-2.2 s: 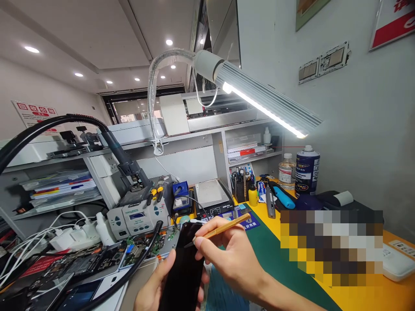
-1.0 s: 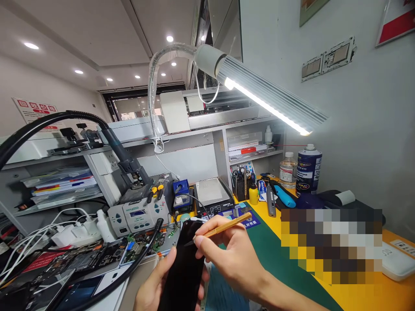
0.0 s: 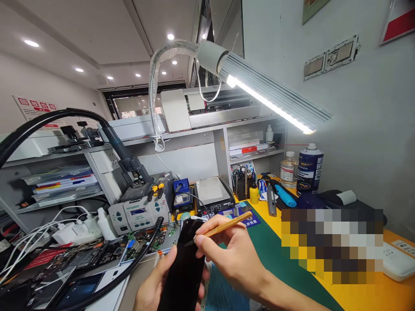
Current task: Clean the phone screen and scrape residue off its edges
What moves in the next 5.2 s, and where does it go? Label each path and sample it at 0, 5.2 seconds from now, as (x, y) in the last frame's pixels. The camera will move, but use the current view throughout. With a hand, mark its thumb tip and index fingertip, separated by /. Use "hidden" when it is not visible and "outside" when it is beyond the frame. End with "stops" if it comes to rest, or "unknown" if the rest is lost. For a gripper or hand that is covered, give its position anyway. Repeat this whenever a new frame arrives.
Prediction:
right hand: (195, 236)/(198, 238) (189, 245)/(195, 244)

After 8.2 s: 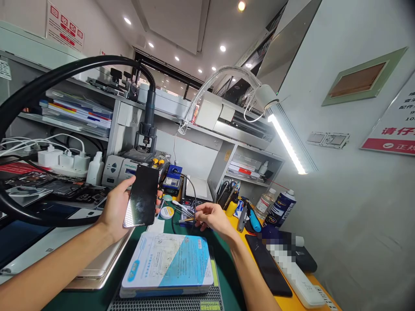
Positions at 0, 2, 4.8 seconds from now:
black smartphone: (142, 197) (142, 195) (160, 225)
small white wipe: hidden (165, 197) (182, 195)
left hand: (144, 181)/(159, 186) (138, 172)/(154, 179) (169, 198)/(183, 214)
right hand: (193, 213)/(192, 212) (162, 195)/(165, 200) (182, 189)/(187, 193)

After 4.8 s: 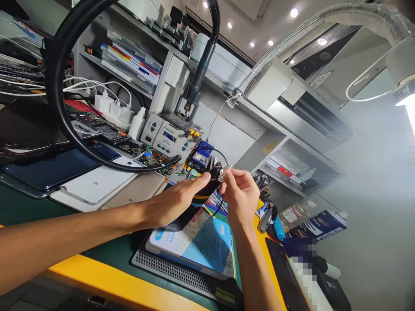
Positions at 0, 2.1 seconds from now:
small white wipe: (222, 175) (165, 204)
right hand: (225, 168)/(227, 174) (166, 208)/(167, 213)

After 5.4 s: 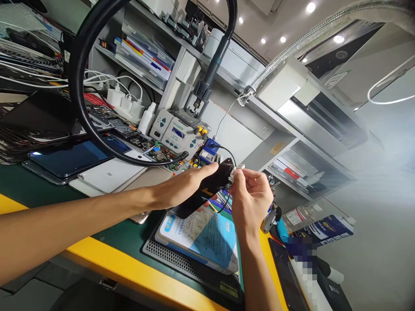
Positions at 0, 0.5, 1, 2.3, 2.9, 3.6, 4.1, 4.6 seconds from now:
black smartphone: (204, 190) (204, 192) (205, 195) (206, 178) stops
small white wipe: (236, 173) (236, 172) (234, 173) (202, 181) (191, 190) (187, 195) (187, 195) hidden
right hand: (238, 169)/(240, 175) (238, 169)/(241, 175) (235, 174)/(239, 177) (199, 189)/(199, 191) (192, 194)/(191, 197) (190, 200)/(189, 201) stops

